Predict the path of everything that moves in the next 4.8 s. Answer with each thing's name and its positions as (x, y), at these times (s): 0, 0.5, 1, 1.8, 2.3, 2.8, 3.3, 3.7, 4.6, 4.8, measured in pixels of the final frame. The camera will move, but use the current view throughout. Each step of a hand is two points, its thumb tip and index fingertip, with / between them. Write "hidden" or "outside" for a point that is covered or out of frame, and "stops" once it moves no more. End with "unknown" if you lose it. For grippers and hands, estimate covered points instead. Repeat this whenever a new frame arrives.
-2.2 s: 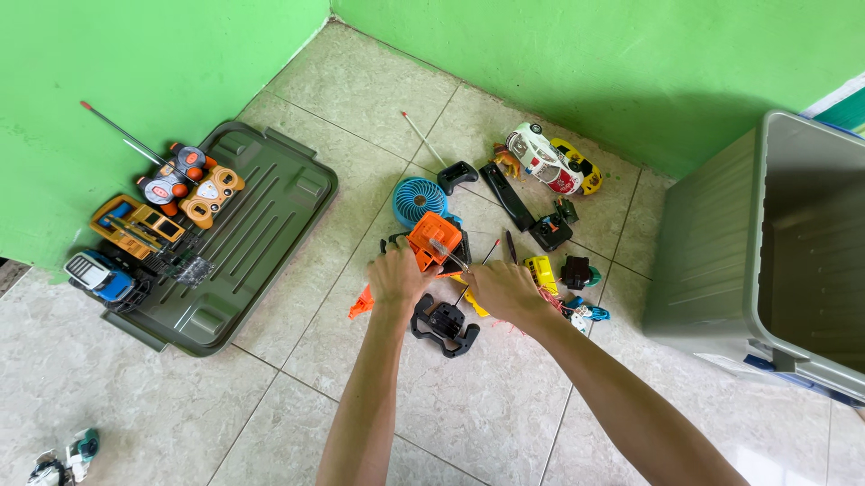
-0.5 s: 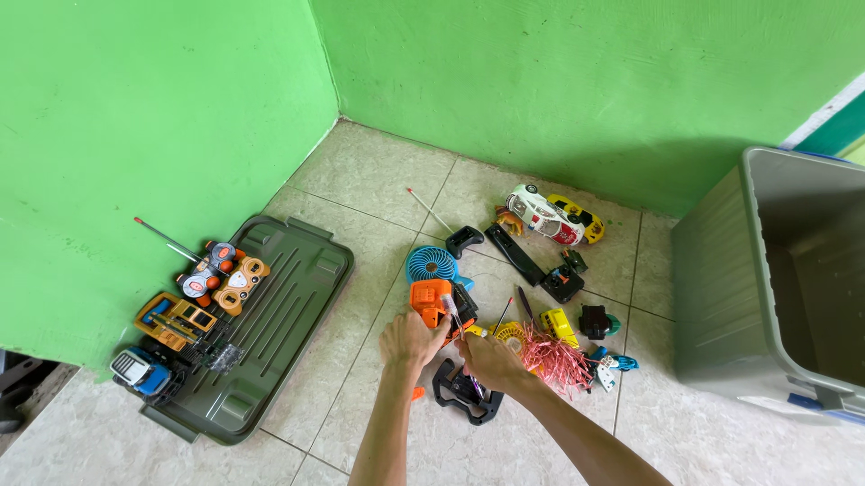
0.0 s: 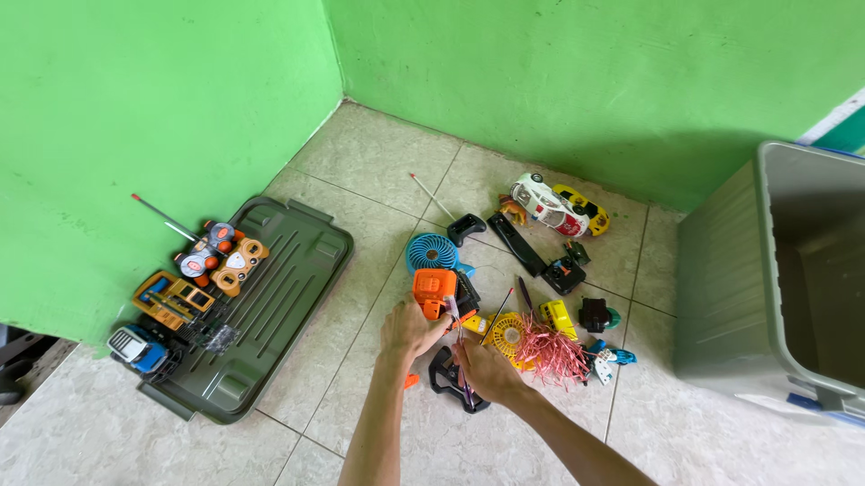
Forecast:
purple-handled toothbrush: (461, 347) (458, 345) (460, 334) (456, 345) (460, 330) (477, 310) (467, 323) (465, 305) (455, 288) (462, 305)
left hand: (452, 314)/(416, 309) (450, 300)/(415, 299) (446, 299)/(415, 300) (442, 294)/(415, 302) (444, 297)/(414, 303) (443, 298)/(414, 300) (440, 295)/(412, 300) (444, 300)/(413, 299) stops
right hand: (456, 346)/(461, 359) (451, 346)/(455, 361) (455, 332)/(456, 352) (453, 343)/(453, 364) (457, 326)/(458, 349) (471, 307)/(479, 330) (465, 328)/(477, 333) (472, 320)/(489, 323) (460, 303)/(476, 306) (466, 321)/(483, 323)

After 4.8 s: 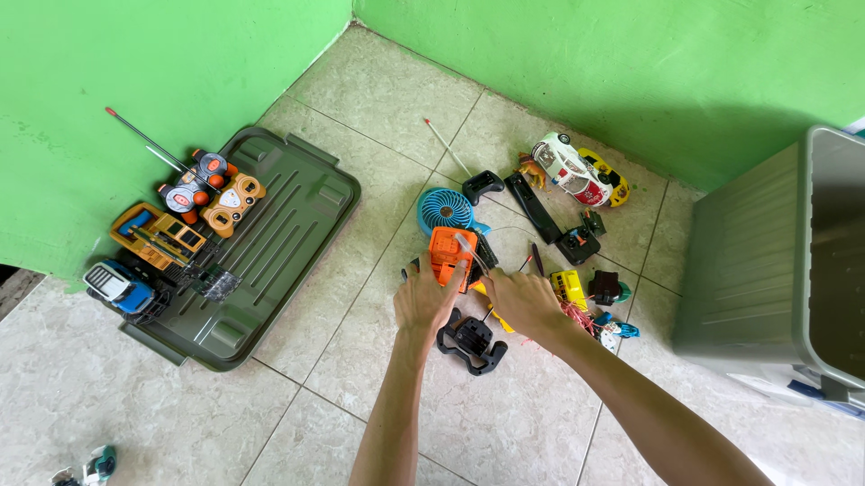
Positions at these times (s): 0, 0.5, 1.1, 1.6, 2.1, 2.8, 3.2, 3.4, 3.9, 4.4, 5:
orange and black toy excavator: (450, 258) (452, 261) (450, 262) (470, 231) (489, 169) (487, 161) (500, 163) (499, 155) (510, 154) (523, 147) (538, 164)
purple-handled toothbrush: (481, 266) (487, 274) (498, 265) (511, 237) (530, 168) (565, 206) (555, 189) (555, 183) (561, 184) (580, 158) (568, 170)
left hand: (466, 263)/(429, 259) (466, 268)/(428, 263) (467, 282)/(426, 260) (487, 255)/(433, 225) (501, 221)/(463, 148) (489, 222)/(463, 135) (485, 204)/(481, 125) (490, 206)/(475, 123) (491, 207)/(488, 120) (504, 203)/(504, 110) (520, 216)/(524, 131)
right hand: (485, 284)/(500, 286) (494, 290)/(510, 292) (501, 277)/(516, 275) (518, 256)/(528, 249) (541, 196)/(550, 194) (568, 219)/(578, 220) (556, 202)/(567, 197) (559, 208)/(569, 200) (568, 207)/(576, 201) (585, 186)/(597, 182) (582, 196)/(588, 185)

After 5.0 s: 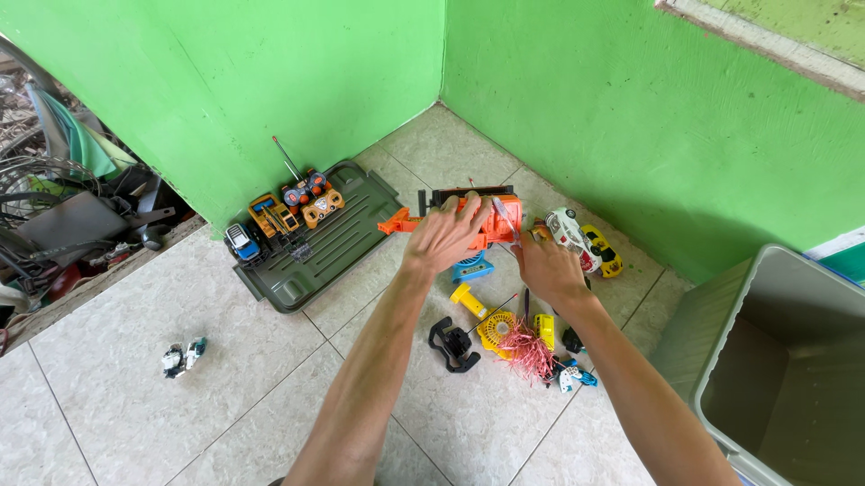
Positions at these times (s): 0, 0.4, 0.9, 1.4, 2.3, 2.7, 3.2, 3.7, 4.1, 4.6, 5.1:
orange and black toy excavator: (489, 220) (492, 222) (501, 226) (491, 227) (472, 239) (453, 268) (446, 269) (434, 268) (433, 262) (442, 264) (435, 264)
purple-handled toothbrush: (514, 229) (523, 231) (543, 225) (546, 224) (515, 251) (484, 292) (482, 308) (461, 284) (453, 273) (462, 283) (461, 300)
left hand: (476, 251)/(480, 198) (468, 235)/(479, 199) (476, 223)/(494, 202) (463, 232)/(480, 207) (474, 261)/(446, 217) (446, 263)/(428, 255) (428, 258)/(421, 269) (417, 262)/(408, 263) (423, 262)/(414, 265) (428, 261)/(420, 265) (419, 262)/(411, 266)
right hand: (517, 247)/(528, 243) (537, 246)/(542, 232) (575, 239)/(563, 219) (584, 241)/(573, 223) (510, 266)/(519, 270) (489, 306)/(492, 301) (495, 315)/(498, 311) (461, 304)/(467, 309) (450, 289)/(460, 294) (464, 297)/(471, 301) (466, 317)/(476, 320)

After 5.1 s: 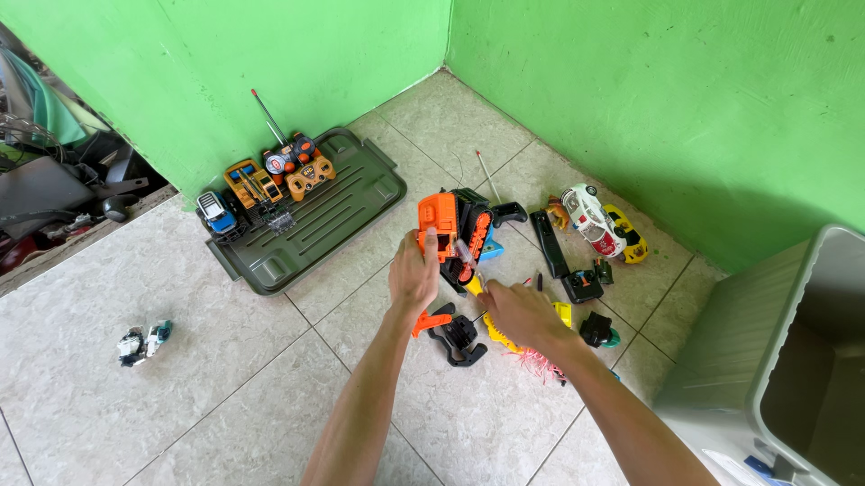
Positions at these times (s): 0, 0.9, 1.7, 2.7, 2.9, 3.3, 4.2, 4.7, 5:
orange and black toy excavator: (447, 234) (455, 237) (429, 227) (445, 236) (429, 226) (460, 239) (522, 230) (523, 231) (522, 238)
purple-handled toothbrush: (477, 275) (478, 257) (456, 276) (473, 246) (456, 282) (514, 233) (541, 292) (549, 296) (580, 253)
left hand: (429, 230)/(419, 236) (442, 232)/(431, 237) (411, 223)/(403, 229) (436, 238)/(420, 232) (416, 225)/(404, 229) (429, 225)/(433, 242) (500, 278)/(474, 275) (525, 280)/(496, 245) (521, 289)/(480, 242)
right hand: (483, 295)/(494, 299) (474, 276)/(486, 284) (455, 294)/(468, 296) (466, 261)/(474, 275) (457, 298)/(467, 304) (499, 248)/(502, 256) (556, 238)/(547, 249) (567, 244)/(556, 255) (571, 257)/(556, 265)

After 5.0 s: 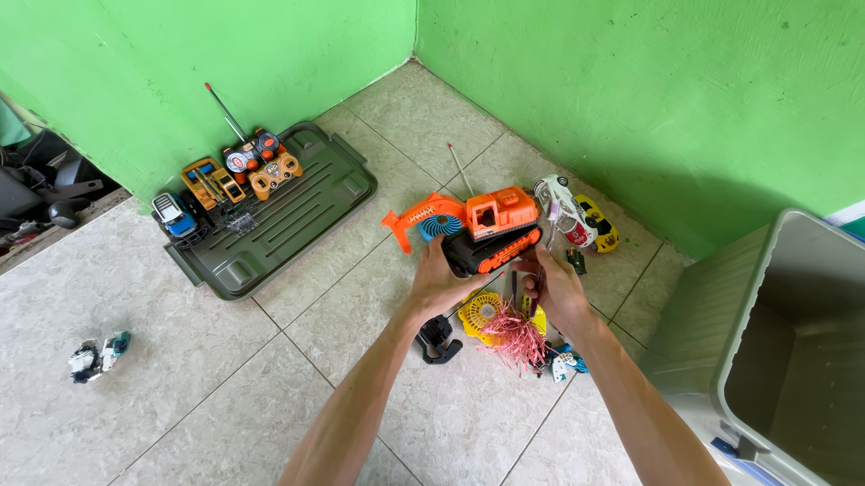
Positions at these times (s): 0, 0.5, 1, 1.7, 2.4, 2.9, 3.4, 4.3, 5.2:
orange and black toy excavator: (491, 229) (463, 226) (439, 225) (450, 237) (458, 253) (462, 249) (469, 260) stops
purple-handled toothbrush: (549, 243) (484, 274) (450, 274) (446, 261) (457, 272) (461, 272) (468, 295) (455, 277) (455, 287)
left hand: (490, 281)/(449, 235) (450, 274)/(420, 217) (426, 278)/(395, 215) (431, 283)/(416, 219) (433, 296)/(432, 230) (437, 296)/(434, 229) (448, 271)/(419, 234) (418, 250)/(425, 241) (426, 248)/(430, 237)
right hand: (539, 247)/(525, 256) (491, 290)/(494, 284) (463, 286)/(472, 283) (448, 280)/(460, 278) (455, 287)/(466, 288) (459, 288)/(465, 297) (464, 305)/(467, 313) (454, 287)/(460, 284) (454, 302)/(462, 302)

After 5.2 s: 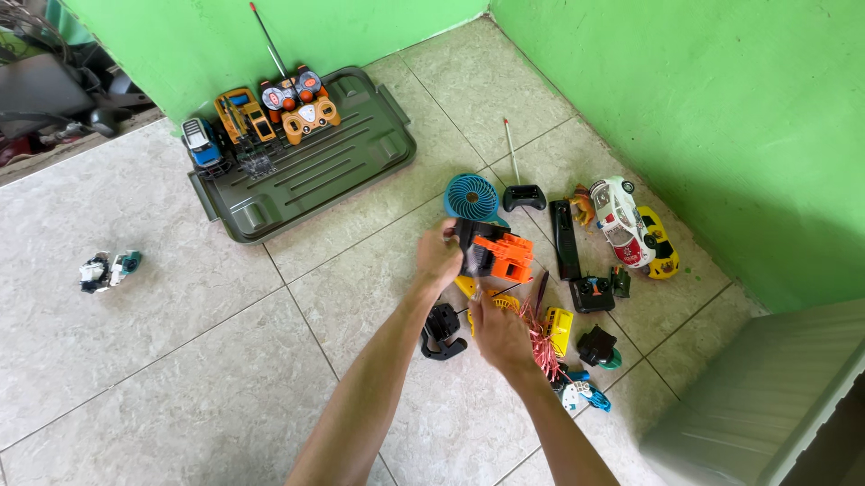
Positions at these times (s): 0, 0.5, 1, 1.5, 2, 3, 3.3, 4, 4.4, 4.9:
orange and black toy excavator: (496, 254) (499, 246) (492, 250) (491, 247) (490, 241) (486, 236) (486, 240) (489, 247) (487, 242) (480, 249)
purple-handled toothbrush: (477, 286) (483, 277) (481, 280) (477, 275) (480, 274) (475, 265) (470, 271) (474, 265) (466, 275) (464, 269)
left hand: (454, 236)/(462, 223) (452, 236)/(456, 223) (441, 245)/(448, 230) (441, 247)/(439, 230) (441, 237)/(435, 224) (436, 231)/(432, 227) (438, 235)/(433, 225) (441, 232)/(440, 217) (437, 232)/(434, 219) (433, 242)/(432, 226)
right hand: (471, 303)/(481, 304) (476, 291)/(486, 290) (477, 299)/(487, 293) (474, 296)/(483, 286) (477, 294)/(485, 291) (474, 282)/(481, 281) (474, 290)/(482, 286) (472, 279)/(483, 283) (464, 294)/(475, 293) (460, 285)/(477, 291)

